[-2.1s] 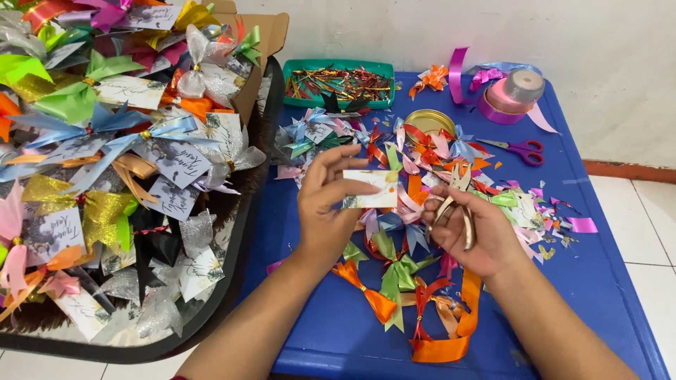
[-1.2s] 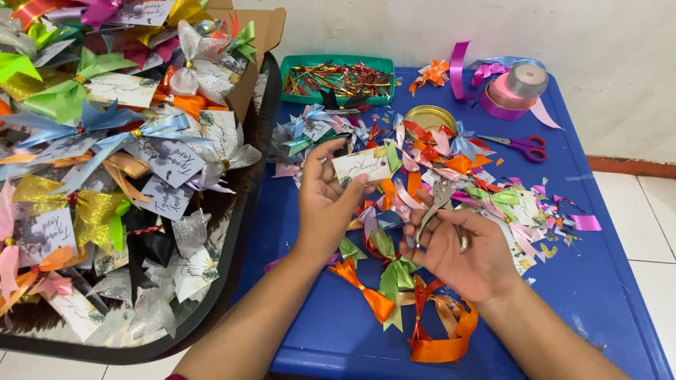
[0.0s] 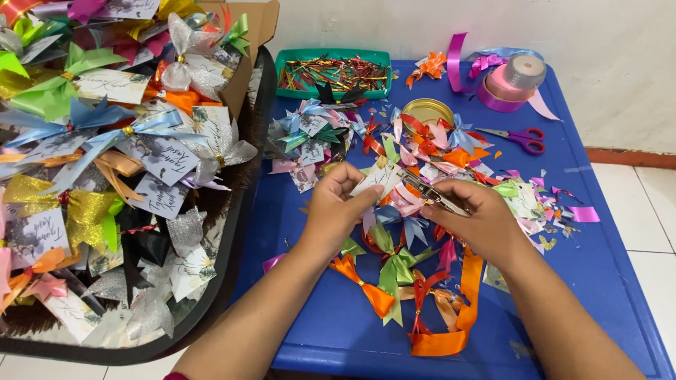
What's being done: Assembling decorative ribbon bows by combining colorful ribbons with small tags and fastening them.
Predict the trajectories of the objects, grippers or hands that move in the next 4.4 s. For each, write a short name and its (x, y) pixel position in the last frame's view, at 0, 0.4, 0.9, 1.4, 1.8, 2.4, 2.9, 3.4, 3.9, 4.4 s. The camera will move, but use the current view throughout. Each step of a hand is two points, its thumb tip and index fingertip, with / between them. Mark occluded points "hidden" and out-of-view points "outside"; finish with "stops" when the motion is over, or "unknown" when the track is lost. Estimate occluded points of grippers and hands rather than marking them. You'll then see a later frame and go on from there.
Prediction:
metal hole punch: (429, 193) (430, 195) (433, 196) (433, 196) (428, 194) (430, 196) (434, 198) (436, 199) (437, 201) (444, 192)
left hand: (377, 189)/(366, 188) (385, 194)/(375, 191) (385, 196)/(377, 193) (386, 197)/(379, 194) (384, 198)/(377, 195) (381, 195)/(376, 190) (379, 193)/(377, 182) (378, 192)/(378, 181) (381, 187)/(380, 176) (370, 180)/(367, 169)
right hand: (425, 212)/(426, 199) (430, 212)/(432, 207) (428, 206)/(436, 211) (433, 203)/(440, 208) (430, 200)/(436, 207) (425, 209)/(431, 210) (429, 213)/(432, 207) (436, 217)/(439, 199) (434, 216)/(427, 206) (441, 207)/(437, 196)

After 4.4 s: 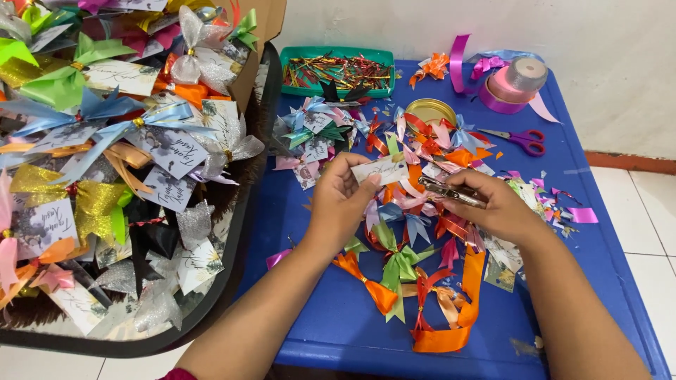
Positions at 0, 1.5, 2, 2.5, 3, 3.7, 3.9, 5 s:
white printed paper tag: (380, 171) (401, 190) (403, 190) (404, 190) (400, 190) (405, 200) stops
metal hole punch: (450, 191) (463, 181) stops
left hand: (379, 177)/(375, 166) (402, 196)/(394, 183) (402, 196)/(396, 183) (400, 197)/(394, 183) (397, 196)/(393, 182) (409, 205)/(404, 193) (410, 208)/(411, 199) (407, 209)/(409, 201)
right hand: (447, 206)/(443, 195) (428, 195)/(420, 195) (431, 197)/(424, 201) (434, 197)/(426, 198) (437, 198)/(427, 194) (432, 200)/(428, 206) (436, 203)/(430, 212) (430, 205)/(423, 207)

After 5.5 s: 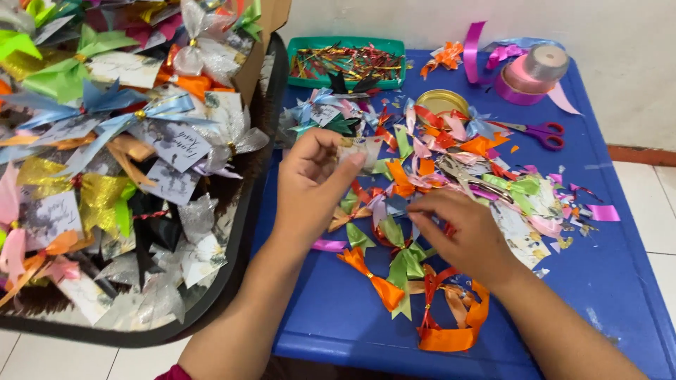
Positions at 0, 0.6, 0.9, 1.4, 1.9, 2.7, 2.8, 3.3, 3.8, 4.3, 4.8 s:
white printed paper tag: (359, 153) (358, 151) (364, 148) (398, 168) (421, 195) (431, 227) (431, 230) (431, 232) (424, 222) (430, 220) (426, 226)
magenta ribbon bow: (325, 246) (267, 255) (329, 277) (503, 160) (489, 169) (430, 205) (429, 205) (426, 212) (427, 197) (428, 197) (426, 204)
left hand: (360, 158)/(350, 148) (354, 160)/(339, 165) (366, 156)/(357, 159) (390, 181)/(390, 165) (400, 188)/(415, 189) (407, 205)/(425, 212) (411, 208)/(433, 210) (407, 204)/(427, 213) (418, 209)/(428, 202) (414, 212)/(427, 202) (413, 207)/(423, 205)
right hand: (415, 217)/(410, 209) (314, 238)/(312, 230) (335, 250)/(335, 243) (500, 165)/(478, 157) (479, 182)/(473, 175) (443, 199)/(440, 186) (441, 202)/(437, 187) (433, 210)/(425, 196) (441, 205)/(436, 180) (432, 206)/(434, 192) (442, 197)/(434, 191)

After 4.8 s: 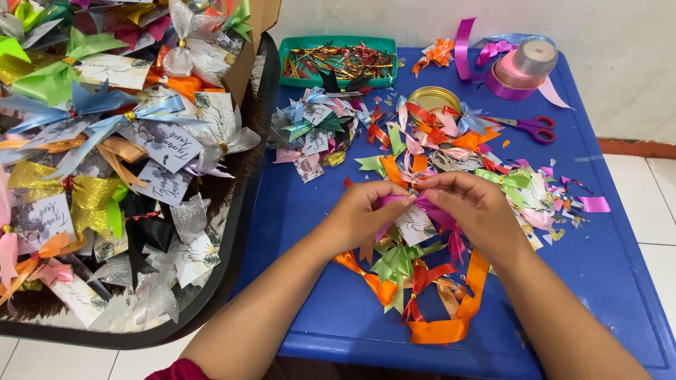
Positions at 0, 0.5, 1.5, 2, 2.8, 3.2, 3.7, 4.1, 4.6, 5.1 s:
white printed paper tag: (415, 223) (418, 234) (405, 206) (409, 205) (419, 236) (411, 255) (411, 253) (412, 238) (411, 227) (412, 229)
magenta ribbon bow: (414, 201) (413, 212) (403, 182) (404, 182) (421, 215) (422, 233) (423, 230) (405, 216) (396, 208) (408, 199)
left hand: (402, 204)/(412, 202) (409, 215)/(414, 217) (395, 186)/(405, 183) (396, 184)/(406, 186) (409, 214)/(421, 214) (411, 229)/(418, 235) (409, 230)/(415, 237) (408, 213)/(414, 216) (397, 198)/(409, 201) (400, 199)/(410, 204)
right hand: (429, 193)/(423, 187) (418, 202)/(418, 198) (411, 196)/(408, 195) (415, 192)/(415, 194) (429, 212)/(425, 209) (430, 216)/(424, 222) (431, 217)/(426, 223) (418, 205)/(420, 204) (410, 195)/(409, 195) (412, 200)/(411, 201)

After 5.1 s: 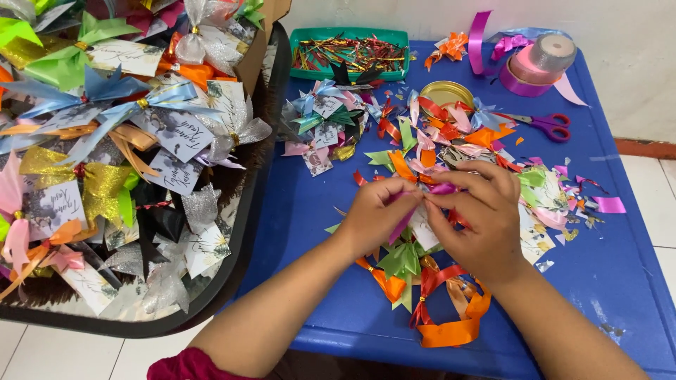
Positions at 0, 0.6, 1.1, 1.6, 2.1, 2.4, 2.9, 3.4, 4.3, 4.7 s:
white printed paper tag: (425, 225) (428, 228) (430, 227) (429, 199) (419, 194) (417, 194) (419, 190) (429, 173) (332, 97) (339, 102)
magenta ribbon bow: (421, 195) (419, 202) (427, 207) (422, 176) (413, 171) (412, 173) (410, 169) (424, 152) (328, 88) (328, 90)
left hand: (413, 195)/(423, 200) (420, 207)/(428, 210) (420, 211)/(430, 213) (407, 182)/(418, 173) (407, 189)/(403, 164) (396, 187)/(400, 168) (399, 191)/(400, 163) (377, 154)/(376, 141) (412, 194)/(409, 199) (397, 184)/(398, 170)
right hand: (426, 196)/(425, 197) (433, 206)/(433, 200) (430, 203)/(434, 202) (441, 194)/(453, 151) (436, 196)/(433, 185) (439, 193)/(435, 182) (439, 196)/(437, 175) (447, 183)/(461, 154) (348, 99)/(372, 73) (425, 172)/(421, 149)

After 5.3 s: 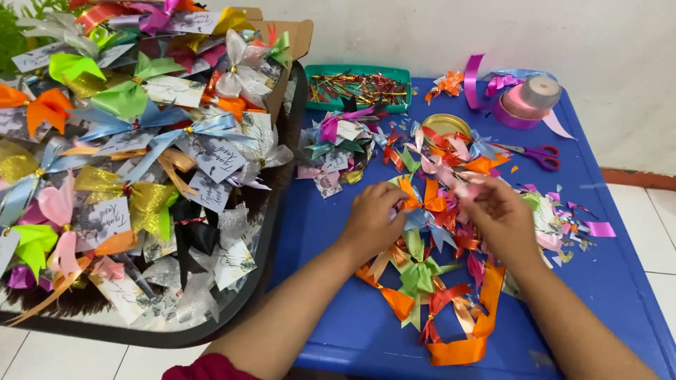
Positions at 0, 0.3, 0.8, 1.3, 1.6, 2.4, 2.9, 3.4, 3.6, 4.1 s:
light pink ribbon bow: (458, 186) (462, 189) (447, 206) (466, 203) (464, 202) (455, 214) (441, 215) (459, 226) (449, 212) (445, 210)
light pink ribbon bow: (443, 171) (456, 161) (429, 177) (416, 180) (415, 185) (427, 151) stops
left hand: (403, 214)/(410, 200) (406, 195)/(410, 177) (435, 213)/(431, 188) (409, 192)/(416, 213) (416, 196)/(415, 217) (428, 210)/(439, 216) (432, 215)/(420, 192) (447, 232)/(432, 199) (442, 219)/(435, 206) (434, 218)/(428, 208)
right hand: (460, 205)/(469, 182) (476, 198)/(480, 181) (447, 226)/(454, 189) (479, 197)/(477, 173) (478, 201)/(477, 175) (469, 231)/(462, 229) (462, 217)/(456, 221) (447, 237)/(442, 224) (457, 216)/(460, 214) (462, 220)/(492, 205)

